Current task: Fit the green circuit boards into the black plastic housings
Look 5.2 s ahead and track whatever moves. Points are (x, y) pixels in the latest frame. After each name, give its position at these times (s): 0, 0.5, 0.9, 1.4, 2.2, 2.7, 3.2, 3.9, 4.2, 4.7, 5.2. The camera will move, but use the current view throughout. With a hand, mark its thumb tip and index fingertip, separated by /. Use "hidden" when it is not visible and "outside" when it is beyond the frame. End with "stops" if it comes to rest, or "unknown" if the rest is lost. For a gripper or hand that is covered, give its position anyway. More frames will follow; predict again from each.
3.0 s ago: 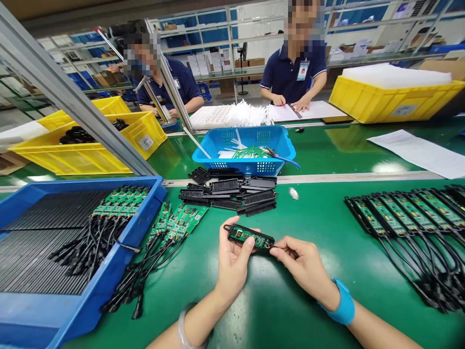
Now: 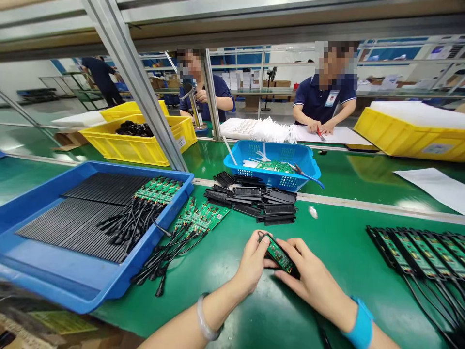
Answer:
green circuit board with cable: (278, 254) (315, 256) (347, 258) stops
black plastic housing: (279, 254) (325, 246) (347, 259) stops
green circuit board with cable: hidden hidden (181, 188) (282, 260) (283, 242) (280, 243) (276, 247) (270, 241) (272, 242) (277, 248) (286, 283)
black plastic housing: hidden hidden hidden hidden (280, 247) (281, 245) (277, 247) (271, 243) (273, 244) (278, 249) (287, 284)
left hand: (271, 237)/(271, 239) (228, 227)/(232, 217) (183, 196)/(176, 185) (234, 218)/(239, 213) (273, 248)/(268, 225) (270, 239)/(267, 217) (283, 246)/(267, 225) (272, 237)/(259, 223) (276, 240)/(264, 227) (279, 248)/(269, 231) (287, 285)/(292, 246)
right hand: (279, 267)/(275, 243) (328, 253)/(327, 242) (285, 273)/(276, 263) (288, 272)/(280, 272) (294, 259)/(290, 248) (294, 263)/(289, 249) (284, 263)/(277, 244) (284, 264)/(291, 274) (283, 263)/(291, 275) (284, 267)/(295, 277) (291, 265)/(281, 258)

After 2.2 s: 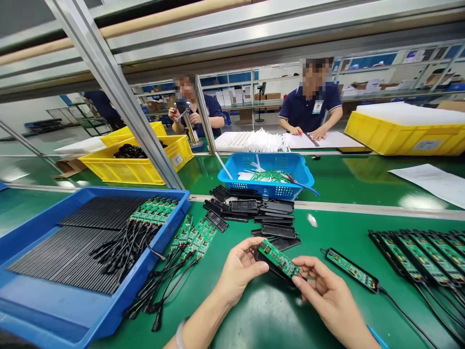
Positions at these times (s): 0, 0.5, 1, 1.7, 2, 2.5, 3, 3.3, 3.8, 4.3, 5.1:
green circuit board with cable: (279, 259) (277, 261) (274, 265) (267, 259) (269, 260) (273, 267) (286, 307) (285, 309) (280, 288) (283, 282) (338, 275)
black plastic housing: (275, 266) (277, 263) (274, 265) (267, 261) (269, 262) (274, 268) (287, 308) (286, 310) (281, 289) (283, 282) (338, 277)
left hand: (270, 266)/(264, 240) (267, 256)/(263, 231) (281, 262)/(265, 240) (269, 253)/(257, 238) (273, 256)/(261, 242) (277, 266)/(266, 246) (290, 307)/(293, 261) (290, 308)/(295, 265) (285, 284)/(283, 256) (285, 269)/(279, 256) (292, 277)/(283, 256)
right hand: (294, 276)/(290, 264) (295, 280)/(288, 265) (285, 281)/(277, 260) (285, 283)/(294, 293) (284, 281)/(294, 294) (285, 286)/(298, 297) (292, 283)/(281, 276) (291, 285)/(283, 285) (309, 233)/(310, 242) (297, 279)/(297, 262) (357, 295)/(338, 273)

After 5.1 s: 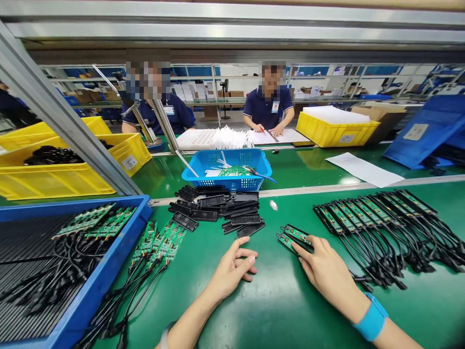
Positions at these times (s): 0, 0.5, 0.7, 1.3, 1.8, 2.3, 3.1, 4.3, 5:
green circuit board with cable: (299, 236) (296, 217) (297, 218) (301, 218) stops
black plastic housing: (299, 236) (296, 217) (290, 212) (301, 219) stops
green circuit board with cable: (292, 244) (290, 223) (291, 223) (295, 225) stops
black plastic housing: (292, 246) (291, 224) (284, 220) (295, 225) stops
green circuit board with cable: hidden hidden hidden (223, 251) (237, 258) (257, 238) (244, 243) (245, 254) (237, 248)
black plastic housing: (251, 229) (251, 229) (251, 229) (251, 229) (251, 229) (236, 244) (245, 247) (246, 257) (238, 250)
left hand: (256, 254)/(250, 240) (235, 254)/(234, 236) (185, 249)/(184, 239) (222, 259)/(220, 257) (221, 234)/(229, 231) (235, 251)/(233, 245) (237, 242)/(233, 227) (248, 247)/(235, 230) (240, 243)/(226, 230)
right hand: (305, 255)/(293, 243) (301, 233)/(295, 224) (286, 228)/(283, 219) (250, 261)/(234, 253) (253, 288)/(246, 292) (272, 236)/(265, 235) (261, 255)/(255, 244) (251, 258)/(243, 252) (253, 265)/(266, 271)

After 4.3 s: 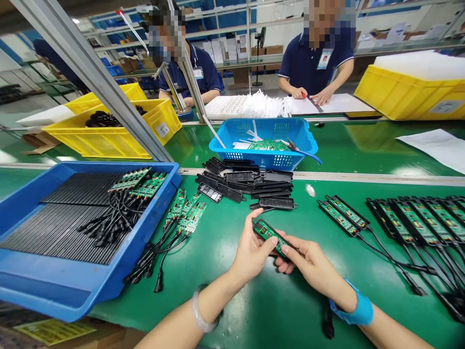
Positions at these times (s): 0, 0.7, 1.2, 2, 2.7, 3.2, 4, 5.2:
green circuit board with cable: (272, 238) (265, 231) (267, 234) (280, 265) (280, 269) (275, 254) (296, 238) (330, 224)
black plastic housing: (272, 240) (264, 233) (267, 236) (280, 266) (280, 270) (276, 254) (296, 239) (330, 225)
left hand: (279, 234)/(263, 211) (270, 227)/(253, 210) (273, 232)/(256, 206) (284, 264)/(284, 229) (285, 267)/(286, 228) (283, 250)/(276, 223) (285, 242)/(271, 217) (193, 221)/(194, 212)
right hand: (280, 245)/(269, 235) (281, 253)/(295, 262) (278, 256)/(289, 255) (287, 250)/(276, 243) (287, 254)/(280, 253) (309, 200)/(308, 207) (306, 255)/(299, 229) (275, 257)/(263, 252)

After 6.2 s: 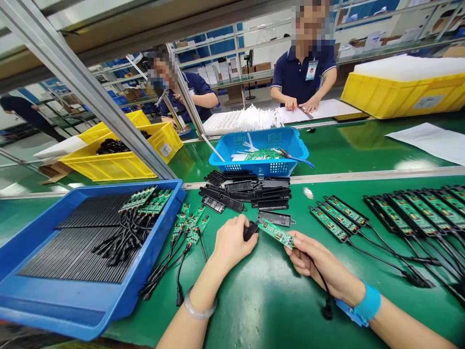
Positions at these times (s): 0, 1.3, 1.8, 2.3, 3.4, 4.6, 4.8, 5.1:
green circuit board with cable: (276, 233) (272, 235) (272, 238) (268, 235) stops
black plastic housing: (251, 231) (271, 238) (273, 241) (268, 238) stops
left hand: (255, 234)/(249, 228) (270, 232)/(259, 211) (277, 235)/(260, 212) (270, 229)/(256, 215) (268, 232)/(254, 215) (266, 231)/(254, 217) (265, 233)/(252, 219) (267, 236)/(255, 223)
right hand: (290, 239)/(288, 245) (289, 250)/(279, 236) (285, 250)/(277, 225) (277, 251)/(271, 235) (286, 247)/(277, 245) (284, 248)/(287, 257) (285, 247)/(280, 241) (287, 248)/(281, 247)

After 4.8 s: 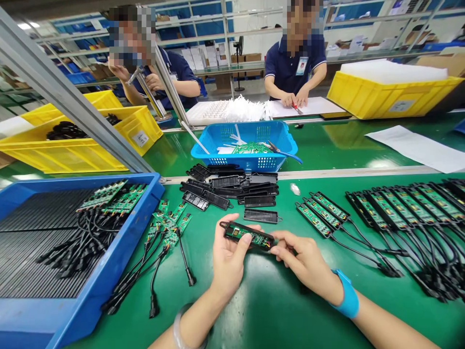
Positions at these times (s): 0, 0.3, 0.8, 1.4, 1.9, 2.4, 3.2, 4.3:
green circuit board with cable: (250, 237) (252, 239) (254, 240) (267, 271) (268, 273) (268, 273) (263, 268) (272, 237)
black plastic housing: (250, 238) (252, 240) (254, 241) (268, 272) (269, 274) (269, 274) (265, 269) (272, 238)
left hand: (251, 233)/(238, 218) (253, 237)/(240, 222) (256, 236)/(243, 216) (274, 266)/(276, 232) (276, 271)/(277, 236) (276, 269)/(277, 237) (269, 261)/(274, 246) (256, 227)/(258, 220)
right hand: (271, 247)/(266, 241) (273, 248)/(267, 247) (273, 250)/(278, 260) (277, 252)/(267, 249) (274, 256)/(269, 256) (274, 257)/(268, 255) (278, 235)/(278, 242) (283, 249)/(273, 229)

